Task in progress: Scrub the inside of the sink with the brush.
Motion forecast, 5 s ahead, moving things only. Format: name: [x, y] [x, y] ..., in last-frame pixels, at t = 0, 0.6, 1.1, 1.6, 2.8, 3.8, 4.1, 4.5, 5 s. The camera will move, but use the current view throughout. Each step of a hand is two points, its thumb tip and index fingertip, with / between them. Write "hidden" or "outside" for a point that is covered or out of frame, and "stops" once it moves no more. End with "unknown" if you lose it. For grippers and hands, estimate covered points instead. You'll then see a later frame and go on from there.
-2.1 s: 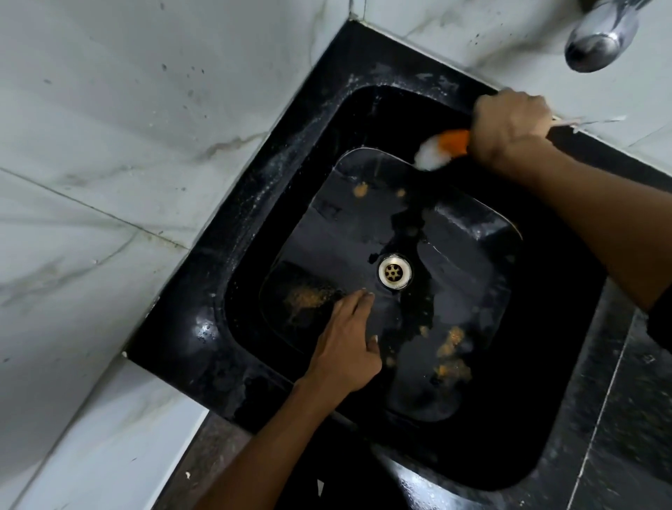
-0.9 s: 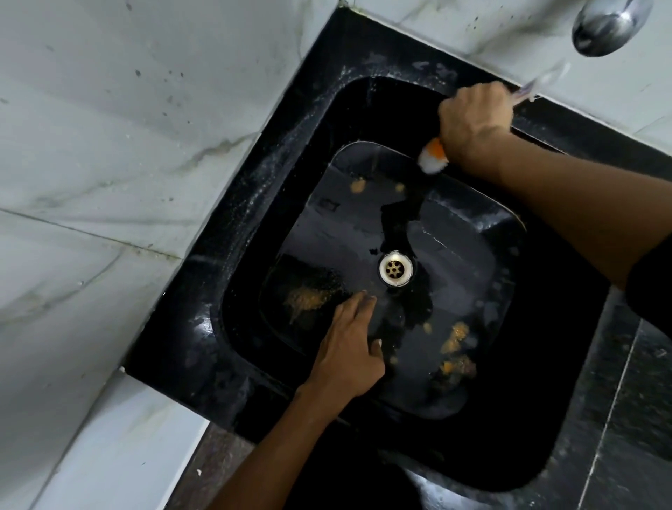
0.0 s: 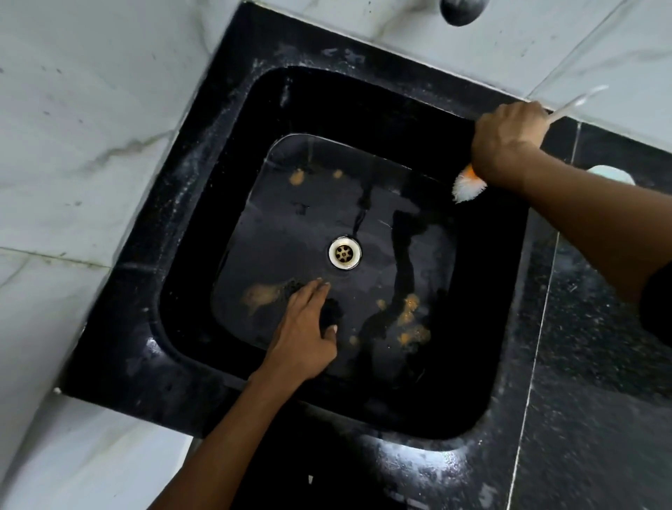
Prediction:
orange and white scrub brush: [509, 150] [512, 145] [526, 156] [505, 247] [409, 369] [256, 240] [252, 211] [223, 207] [241, 223]
left hand: [334, 323]/[323, 278] [337, 327]/[329, 281] [340, 333]/[335, 285] [338, 334]/[335, 286] [305, 326]/[300, 305] [184, 355]/[188, 333] [185, 351]/[190, 326] [184, 359]/[190, 323] [184, 359]/[193, 329]
right hand: [492, 142]/[493, 143] [501, 146]/[505, 148] [498, 170]/[512, 163] [489, 273]/[501, 271] [376, 408]/[384, 408] [221, 244]/[226, 246] [219, 217]/[227, 213] [187, 215]/[196, 211] [202, 213]/[206, 214]

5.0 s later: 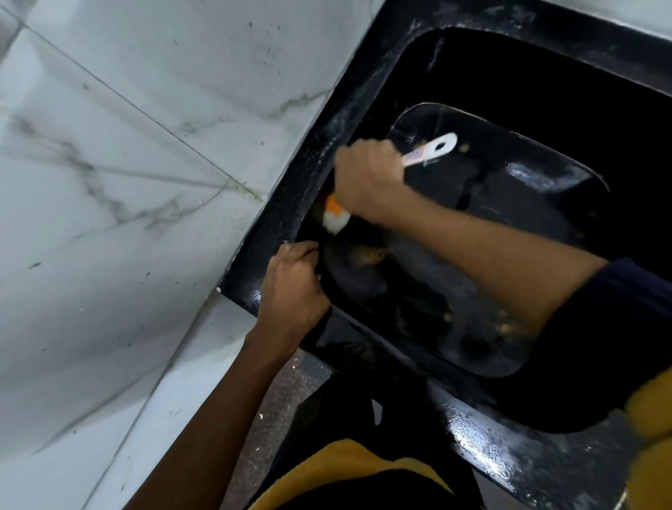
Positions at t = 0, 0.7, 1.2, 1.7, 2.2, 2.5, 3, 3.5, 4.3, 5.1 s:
orange and white scrub brush: [376, 179] [434, 141] [444, 131] [363, 236] [376, 231] [403, 181] [433, 198] [493, 143] [492, 132] [563, 168]
left hand: [309, 288]/[317, 266] [312, 290]/[318, 255] [315, 289]/[320, 250] [319, 290]/[328, 249] [335, 277]/[337, 248] [351, 266]/[345, 234] [361, 263]/[354, 216] [370, 270]/[359, 208] [369, 272]/[365, 213] [400, 295]/[406, 238]
right hand: [347, 165]/[347, 167] [409, 128]/[412, 129] [428, 117]/[433, 113] [359, 244]/[358, 247] [374, 235]/[369, 240] [401, 188]/[397, 192] [432, 203]/[429, 207] [496, 138]/[494, 139] [495, 130]/[488, 130] [566, 164]/[564, 162]

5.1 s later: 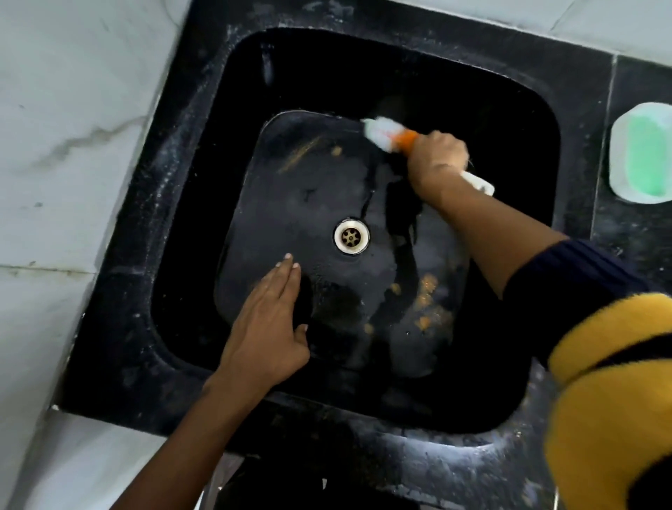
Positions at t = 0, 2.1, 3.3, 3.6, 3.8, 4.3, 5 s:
orange and white scrub brush: [426, 154] [466, 294] [471, 308] [439, 318] [387, 355] [377, 347] [419, 283]
left hand: [304, 330]/[294, 264] [347, 338]/[340, 275] [307, 351]/[282, 343] [305, 355]/[280, 347] [306, 356]/[279, 335] [295, 350]/[276, 341] [300, 359]/[288, 353]
right hand: [427, 150]/[426, 147] [441, 314]/[447, 304] [466, 324]/[459, 320] [427, 331]/[429, 334] [382, 354]/[384, 353] [367, 356]/[366, 346] [402, 289]/[399, 287]

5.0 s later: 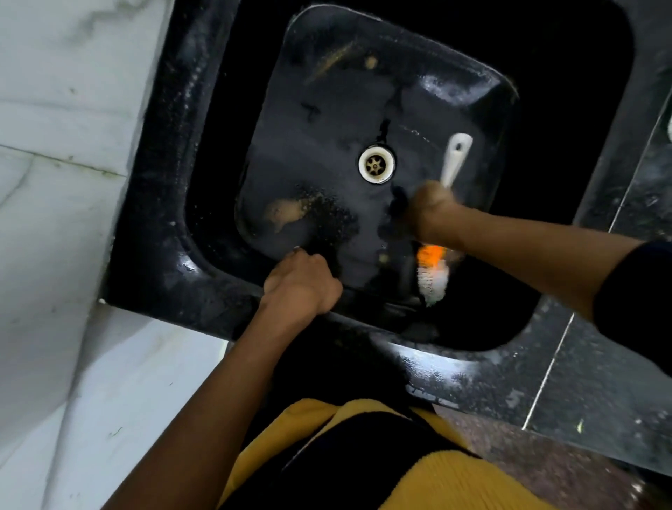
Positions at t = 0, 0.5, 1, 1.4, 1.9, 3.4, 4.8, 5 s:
orange and white scrub brush: [440, 219] [397, 217] [350, 215] [315, 163] [317, 66] [339, 219] [383, 113] [337, 187]
left hand: [324, 278]/[310, 273] [321, 277]/[307, 261] [321, 270]/[302, 253] [324, 275]/[304, 261] [323, 269]/[298, 246] [320, 265]/[292, 241] [258, 225]/[247, 187] [241, 207]/[243, 159]

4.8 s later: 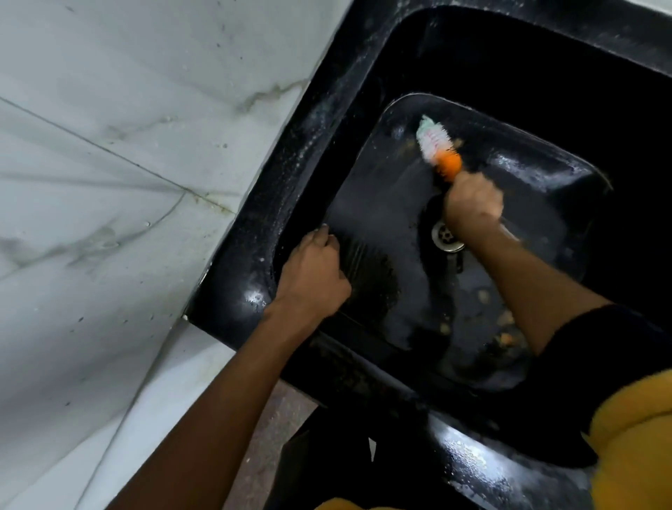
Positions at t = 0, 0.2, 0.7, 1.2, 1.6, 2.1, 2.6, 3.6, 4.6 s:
orange and white scrub brush: [465, 189] [410, 250] [465, 184] [489, 156] [458, 158] [429, 242] [422, 259] [494, 228] [497, 271]
left hand: [331, 274]/[327, 238] [321, 255]/[331, 213] [323, 260]/[338, 230] [325, 259]/[337, 221] [325, 260]/[336, 223] [328, 261]/[339, 222] [373, 287]/[379, 251] [430, 326]/[439, 263] [413, 330]/[399, 318]
right hand: [466, 193]/[462, 195] [401, 252]/[398, 258] [455, 181]/[454, 186] [487, 156]/[484, 159] [458, 159]/[457, 160] [426, 238]/[423, 240] [419, 252]/[412, 255] [498, 228]/[499, 226] [500, 275]/[504, 272]

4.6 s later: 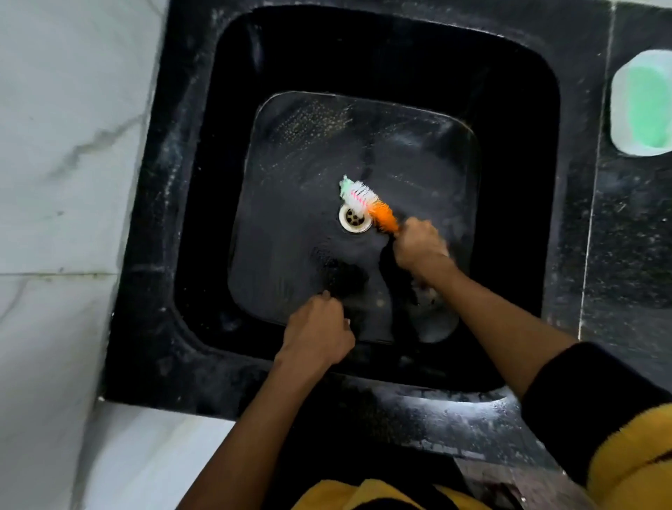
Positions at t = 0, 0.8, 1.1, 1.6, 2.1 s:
orange and white scrub brush: [404, 236] [477, 178] [439, 216] [458, 196] [412, 215]
left hand: [345, 318]/[332, 311] [349, 320]/[336, 319] [360, 322]/[347, 320] stops
right hand: [407, 239]/[411, 234] [457, 182]/[460, 176] [426, 223]/[430, 219] [443, 205]/[441, 198] [403, 219]/[403, 207]

